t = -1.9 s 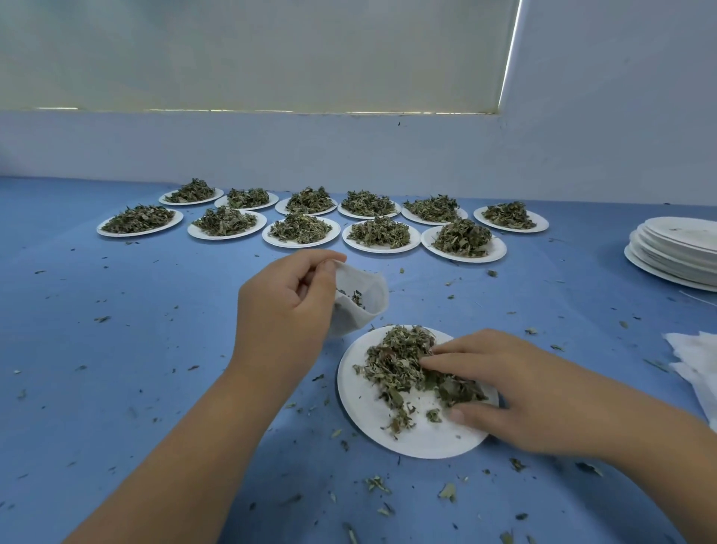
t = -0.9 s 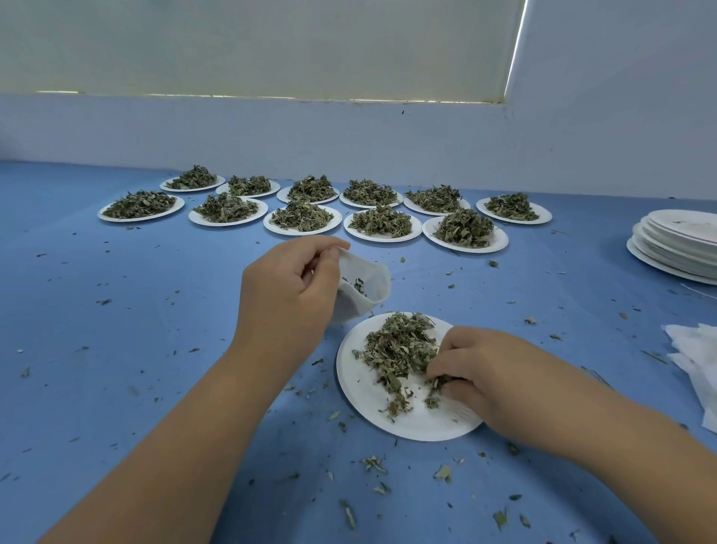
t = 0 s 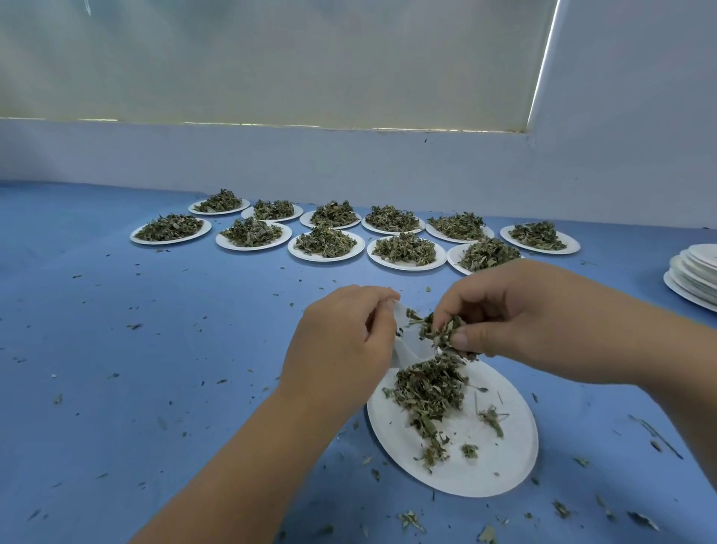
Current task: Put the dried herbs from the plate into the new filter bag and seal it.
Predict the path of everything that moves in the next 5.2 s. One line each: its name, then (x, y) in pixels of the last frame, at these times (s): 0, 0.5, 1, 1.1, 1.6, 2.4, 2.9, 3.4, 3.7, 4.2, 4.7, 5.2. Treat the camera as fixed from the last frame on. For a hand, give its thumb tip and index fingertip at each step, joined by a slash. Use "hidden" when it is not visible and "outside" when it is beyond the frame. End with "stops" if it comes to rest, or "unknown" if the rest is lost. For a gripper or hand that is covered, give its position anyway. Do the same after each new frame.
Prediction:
white filter bag: (403, 342) (417, 357) (405, 352) (404, 355) (393, 332) (378, 324) (380, 324) (383, 327) (386, 328) (391, 330) (408, 346) (418, 360)
pinch of dried herbs: (446, 334) (423, 341) (406, 325) (404, 323) (393, 314) hidden hidden hidden hidden hidden hidden hidden
pinch of dried herbs: hidden hidden hidden hidden (428, 405) (428, 405) (431, 409) (424, 416) (417, 415) (436, 392) (463, 328) (436, 344)
left hand: (385, 296)/(399, 291) (403, 308)/(419, 306) (393, 303)/(420, 312) (396, 308)/(424, 317) (378, 289)/(400, 293) (352, 278)/(373, 277) (355, 279)/(376, 279) (360, 281)/(380, 285) (362, 284)/(383, 285) (367, 290)/(391, 293) (389, 304)/(407, 303) (403, 314)/(426, 317)
right hand: (440, 336)/(431, 335) (413, 344)/(411, 322) (402, 329)/(400, 324) (402, 326)/(399, 332) (458, 329)/(388, 338) (417, 473)/(385, 377) (426, 447)/(392, 387) (424, 430)/(381, 392) (432, 409)/(417, 419) (429, 401)/(405, 403) (444, 344)/(421, 327) (425, 356)/(420, 334)

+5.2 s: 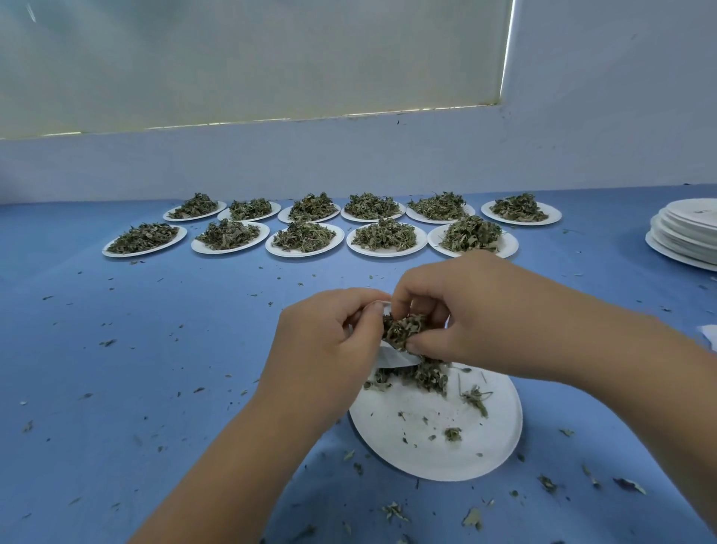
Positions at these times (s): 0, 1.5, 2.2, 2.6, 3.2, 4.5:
white filter bag: (392, 348) (371, 325) (396, 340) (413, 354) (388, 315) (349, 311)
pinch of dried herbs: (403, 330) (376, 310) (394, 318) hidden hidden hidden
left hand: (373, 302)/(397, 303) (347, 278)/(369, 278) (379, 293)/(403, 298) (401, 310)/(432, 315) (360, 276)/(384, 279) (316, 261)/(339, 262)
right hand: (397, 342)/(389, 321) (391, 319)/(414, 327) (390, 338)/(386, 327) (396, 322)/(409, 326) (389, 279)/(409, 299) (362, 422)/(366, 404)

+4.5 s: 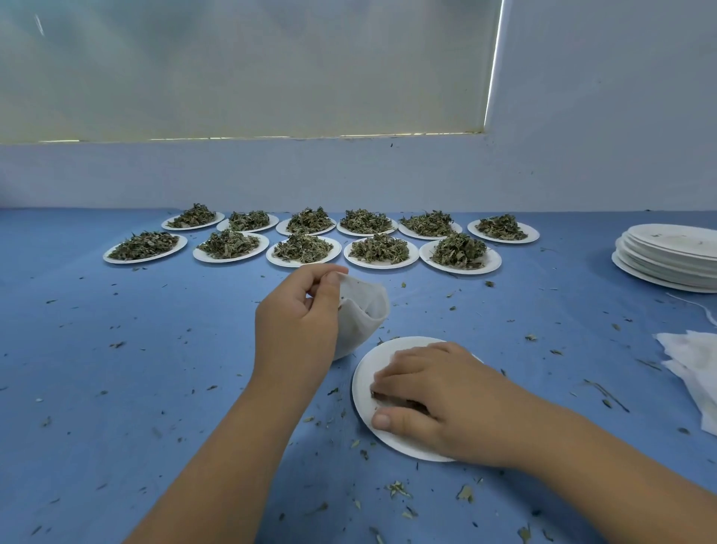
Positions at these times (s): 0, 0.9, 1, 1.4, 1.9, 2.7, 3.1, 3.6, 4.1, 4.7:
white filter bag: (358, 314) (360, 316) (362, 318) (369, 314) (371, 314) (382, 325) (386, 328) (394, 337) (416, 364) (413, 365)
pinch of dried herbs: hidden (426, 378) (425, 382) (426, 386) (412, 387) (413, 389) (412, 398) (441, 358) (431, 351) hidden
left hand: (329, 270)/(351, 271) (331, 273)/(352, 275) (334, 275)/(356, 277) (340, 275)/(357, 273) (343, 281)/(354, 277) (356, 290)/(370, 286) (361, 294)/(376, 290) (371, 300)/(385, 294) (410, 322)/(423, 313) (406, 315)/(427, 311)
right hand: (370, 410)/(369, 399) (402, 391)/(396, 353) (403, 411)/(395, 353) (407, 395)/(398, 369) (389, 394)/(404, 387) (430, 402)/(410, 403) (429, 397)/(413, 404) (439, 346)/(435, 352) (425, 352)/(420, 346) (421, 353)/(409, 345)

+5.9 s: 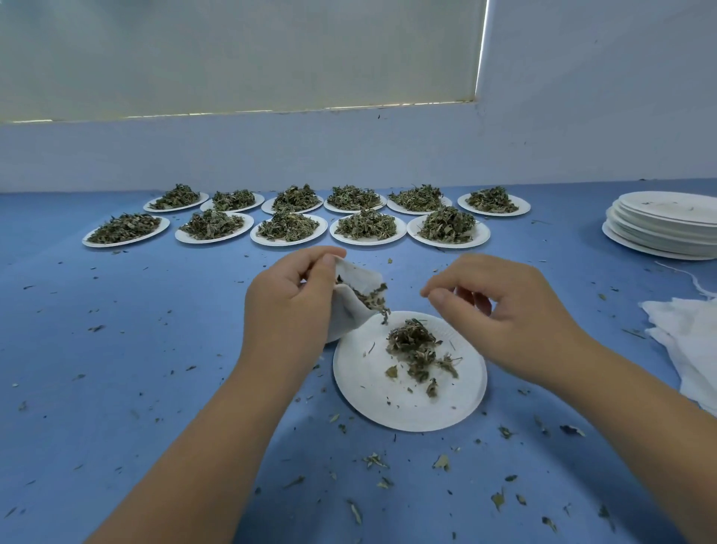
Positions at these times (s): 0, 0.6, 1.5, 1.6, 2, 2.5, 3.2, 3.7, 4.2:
white filter bag: (351, 301) (347, 296) (359, 300) (360, 299) (369, 301) (397, 327) (405, 334) (385, 308) (393, 313)
pinch of dried herbs: (416, 343) (418, 358) (411, 359) (406, 358) (434, 303) (412, 311) (403, 302) (396, 296) (399, 303)
left hand: (324, 251)/(348, 252) (319, 249)/(343, 250) (331, 260)/(350, 254) (331, 261)/(350, 255) (339, 262)/(358, 255) (386, 281)/(399, 276) (393, 289)/(418, 290) (361, 265)/(386, 266) (374, 273)/(397, 269)
right hand: (431, 292)/(422, 305) (419, 375)/(384, 333) (405, 355)/(399, 361) (406, 351)/(393, 357) (431, 310)/(420, 303) (407, 322)/(408, 311) (398, 311)/(411, 319) (387, 333)/(403, 279) (404, 308)/(413, 305)

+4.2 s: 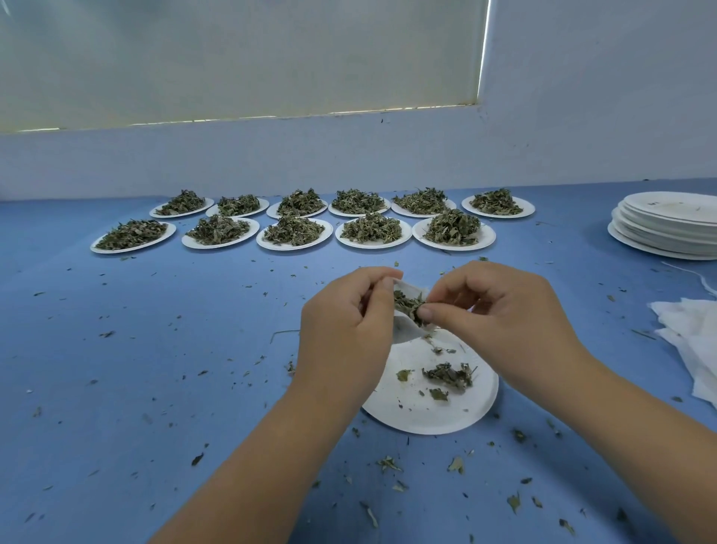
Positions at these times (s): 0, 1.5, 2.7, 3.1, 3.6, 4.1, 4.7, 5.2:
white filter bag: (404, 316) (440, 343) (395, 301) (367, 290) (368, 290) (375, 295) (382, 299) (387, 303)
pinch of dried herbs: (448, 376) (448, 376) (448, 376) (448, 376) (426, 387) (431, 389) (439, 392) (431, 401)
left hand: (385, 277)/(408, 273) (432, 300)/(458, 298) (362, 258)/(388, 263) (328, 244)/(356, 245) (328, 247)/(355, 247) (338, 251)/(365, 253) (348, 257)/(375, 258) (354, 261)/(380, 263)
right hand: (416, 311)/(425, 308) (420, 320)/(418, 319) (447, 302)/(447, 310) (454, 341)/(427, 348) (434, 361)/(379, 359) (441, 360)/(388, 368) (434, 377)/(416, 359) (428, 398)/(396, 396)

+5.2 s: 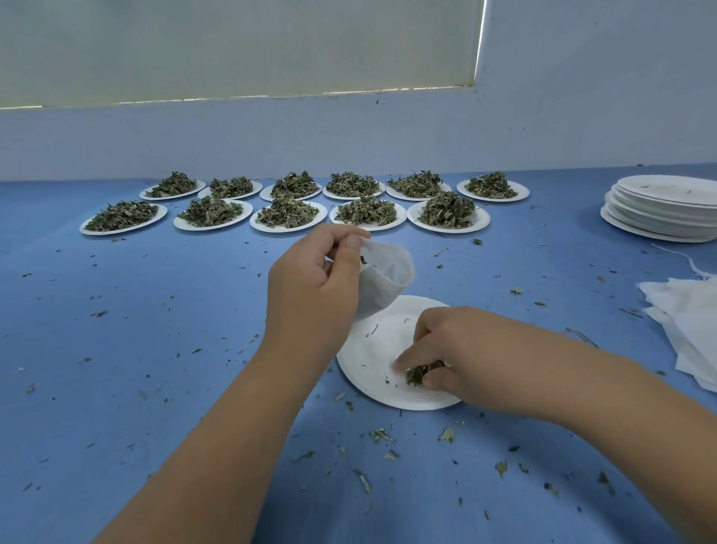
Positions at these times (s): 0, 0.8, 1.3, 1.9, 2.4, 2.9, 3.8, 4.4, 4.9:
white filter bag: (381, 278) (383, 277) (378, 274) (381, 283) (371, 286) (346, 281) (354, 280) (365, 285) (374, 287)
pinch of dried herbs: (423, 372) (421, 364) (416, 368) (440, 308) (353, 243) (336, 239) (349, 259) hidden hidden
left hand: (348, 236)/(374, 238) (351, 236)/(377, 237) (344, 232)/(371, 234) (352, 243)/(370, 246) (348, 232)/(368, 240) (331, 225)/(349, 218) (330, 232)/(353, 236) (344, 233)/(370, 241) (353, 240)/(378, 243)
right hand: (420, 373)/(389, 371) (392, 371)/(407, 362) (412, 357)/(405, 370) (425, 304)/(421, 301) (355, 254)/(350, 255) (337, 253)/(324, 243) (353, 282)/(349, 259) (336, 257)/(338, 259) (349, 253)/(355, 259)

